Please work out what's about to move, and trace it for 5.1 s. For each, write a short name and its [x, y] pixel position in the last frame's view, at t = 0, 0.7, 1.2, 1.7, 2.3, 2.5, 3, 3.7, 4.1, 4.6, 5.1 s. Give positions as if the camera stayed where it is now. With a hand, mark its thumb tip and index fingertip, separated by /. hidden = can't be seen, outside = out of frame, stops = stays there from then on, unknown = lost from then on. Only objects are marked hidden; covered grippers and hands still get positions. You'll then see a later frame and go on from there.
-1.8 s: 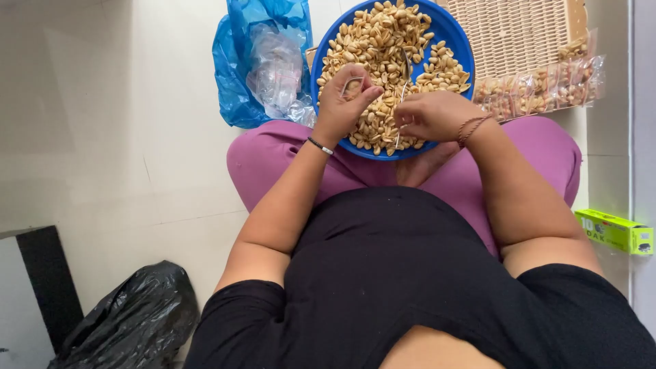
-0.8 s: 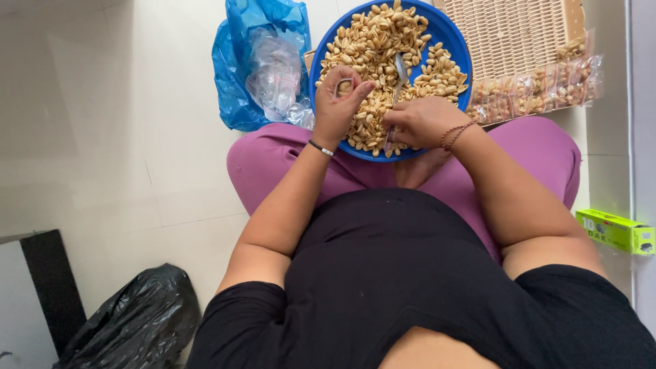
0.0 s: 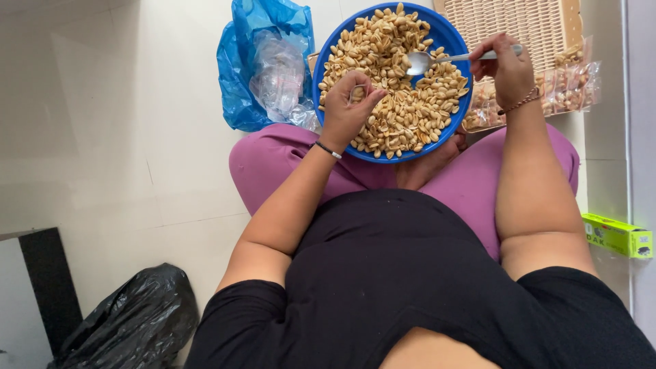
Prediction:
metal spoon: [456, 58] [453, 85] [440, 93] [460, 60] [405, 90] stops
small clear pouch of peanuts: [358, 93] [370, 97] [377, 101] [365, 91] [370, 97] [391, 97] [398, 92] [397, 96] [401, 99] [405, 96] [406, 97]
left hand: [383, 92]/[370, 94] [378, 97]/[377, 91] [387, 104]/[384, 92] [385, 95]/[377, 90] [393, 99]/[391, 93] [409, 104]/[405, 93] [400, 103]/[399, 89] [399, 101]/[397, 98] [401, 108]/[400, 102] [401, 109]/[400, 100] [404, 106]/[404, 94]
right hand: [497, 36]/[478, 54] [528, 37]/[491, 68] [510, 50]/[476, 81] [499, 43]/[483, 63] [434, 119]/[421, 114] [397, 111]/[395, 90] [402, 99]/[402, 94] [403, 102]/[401, 88] [410, 102]/[402, 92] [422, 92]/[414, 88] [419, 99]/[420, 101]

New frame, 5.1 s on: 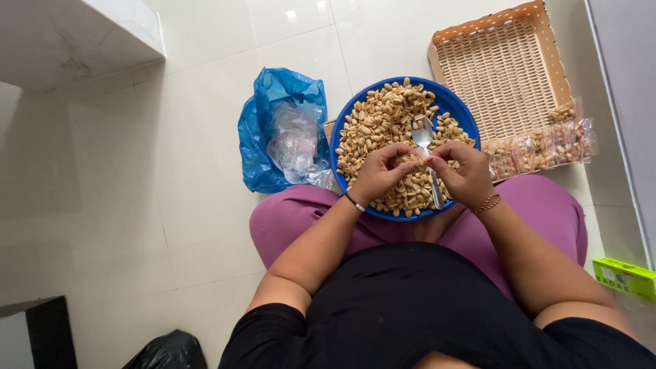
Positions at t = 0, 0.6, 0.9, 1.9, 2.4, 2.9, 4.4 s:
small clear pouch of peanuts: [418, 158] [418, 161] [418, 160] [419, 158] [421, 161] [421, 162] [525, 104]
left hand: [417, 165]/[417, 155] [421, 172]/[419, 151] [419, 172]/[419, 153] [407, 157]/[408, 140] [418, 172]/[419, 157] [422, 173]/[421, 152] [396, 160]/[395, 136]
right hand: [431, 159]/[431, 161] [432, 163]/[431, 155] [428, 165]/[428, 155] [438, 166]/[437, 133] [423, 172]/[427, 154] [429, 166]/[432, 156] [539, 101]/[543, 102]

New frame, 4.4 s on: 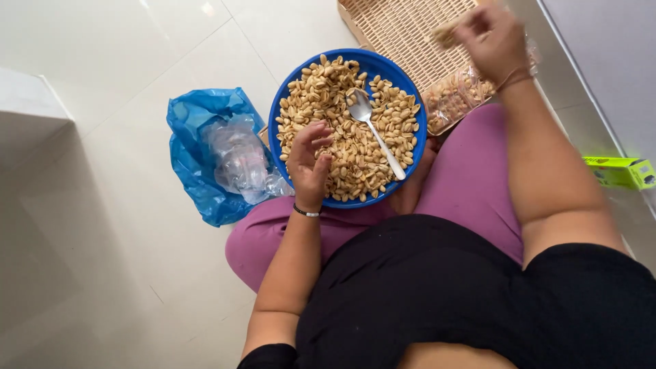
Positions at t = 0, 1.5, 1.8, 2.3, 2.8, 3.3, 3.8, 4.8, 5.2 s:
small clear pouch of peanuts: [447, 36] [507, 32] stops
blue bowl of peanuts: [347, 128] [347, 128] [352, 121] [354, 122] [342, 115] [307, 101] stops
brown cardboard box: [264, 136] [264, 136] [268, 134] [274, 130] [263, 126] [231, 102] stops
left hand: [330, 153]/[321, 127] [263, 132]/[261, 121] [265, 129]/[264, 127] [264, 135]/[265, 118] [254, 144]/[250, 119] [171, 148]/[169, 115] [204, 98]/[215, 72] [220, 94]/[202, 92] [211, 82]/[194, 78]
right hand: [461, 26]/[465, 26] [448, 111]/[429, 109] [425, 143]/[416, 120] [430, 143]/[415, 116] [413, 141]/[400, 103] [395, 92]/[387, 82] [376, 90]/[378, 83] [360, 104]/[356, 91] [369, 107]/[364, 89]

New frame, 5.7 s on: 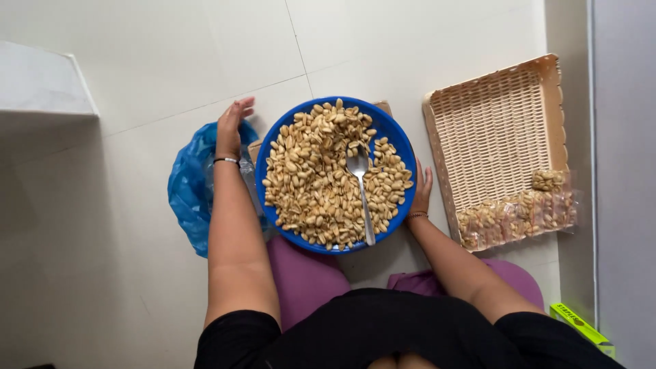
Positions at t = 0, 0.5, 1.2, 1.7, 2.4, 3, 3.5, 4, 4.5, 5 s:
blue bowl of peanuts: [336, 175] [338, 179] [333, 184] [341, 179] [337, 184] [337, 185] stops
wicker tray with peanut packets: [499, 154] [499, 154] [499, 154] [443, 107] [443, 108] [441, 120] [440, 118] [439, 130] [426, 171] [426, 171]
blue plastic bag of clear pouches: [208, 187] [208, 187] [208, 187] [208, 187] [208, 187] [208, 187] [196, 154] [226, 153] [222, 178] [222, 178]
left hand: [236, 102]/[251, 98] [290, 128]/[289, 130] [292, 129]/[288, 135] [299, 130]/[295, 139] [301, 131]/[297, 138] [307, 130]/[304, 136] [226, 130]/[220, 131] [260, 179]/[262, 173] [234, 167]/[235, 159] [224, 167]/[227, 168]
right hand: [400, 180]/[403, 165] [394, 183]/[398, 166] [401, 196]/[407, 195] [426, 182]/[434, 177] [464, 190]/[462, 178] [466, 197]/[460, 195] [463, 193]/[461, 192] [459, 197]/[460, 194] [432, 185]/[435, 179] [322, 194]/[318, 180]

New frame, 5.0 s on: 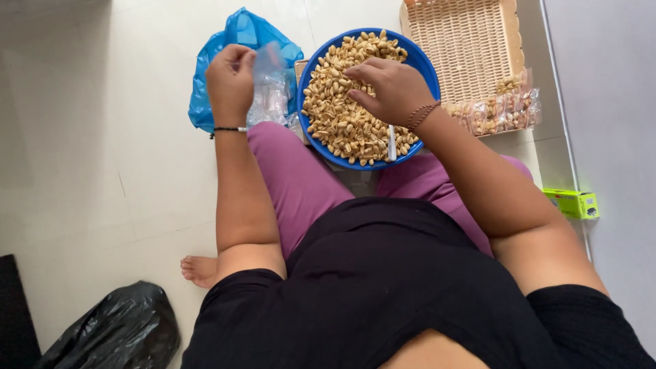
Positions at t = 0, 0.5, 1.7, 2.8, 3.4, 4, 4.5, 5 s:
small empty clear pouch: [266, 62] [301, 73] [335, 73] [327, 86] [364, 79] [357, 86] [354, 93] [352, 96]
left hand: [252, 54]/[254, 57] [292, 64]/[286, 66] [275, 86]/[256, 86] [562, 261]/[553, 217] [562, 246]/[577, 207] [581, 327]/[556, 318] [579, 317]/[547, 306] [582, 304]/[544, 295]
right hand: [352, 89]/[349, 74] [318, 65]/[317, 68] [350, 57]/[341, 53] [346, 88]/[347, 58] [381, 93]/[382, 92] [381, 93]/[379, 90] [377, 95]/[376, 94] [375, 99]/[374, 98]

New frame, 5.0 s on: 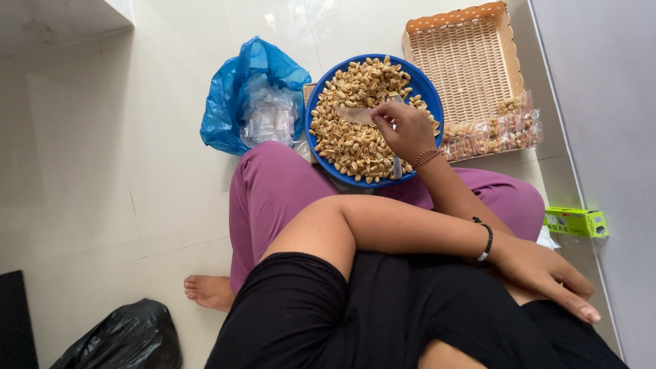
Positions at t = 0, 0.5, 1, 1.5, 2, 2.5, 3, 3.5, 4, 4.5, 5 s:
small empty clear pouch: [355, 115] [356, 114] [356, 116] [381, 105] [378, 115] [376, 122] [374, 122] [372, 121] [363, 125] [365, 127] [372, 118]
left hand: [586, 313]/[548, 306] [576, 310]/[551, 305] [579, 325]/[551, 316] [476, 188]/[488, 170] [389, 145]/[384, 126] [379, 142]/[381, 137] [369, 138]/[372, 135] [369, 138]/[370, 132] [365, 136]/[367, 140] [362, 138]/[361, 141] [368, 149]/[373, 108]
right hand: [377, 117]/[375, 116] [378, 117]/[377, 117] [377, 118]/[376, 117] [395, 112]/[398, 110] [382, 126]/[385, 135] [377, 129]/[380, 143] [374, 136]/[377, 140] [368, 143]/[373, 137] [373, 138]/[375, 138] [376, 132]/[366, 133] [372, 132]/[368, 134]

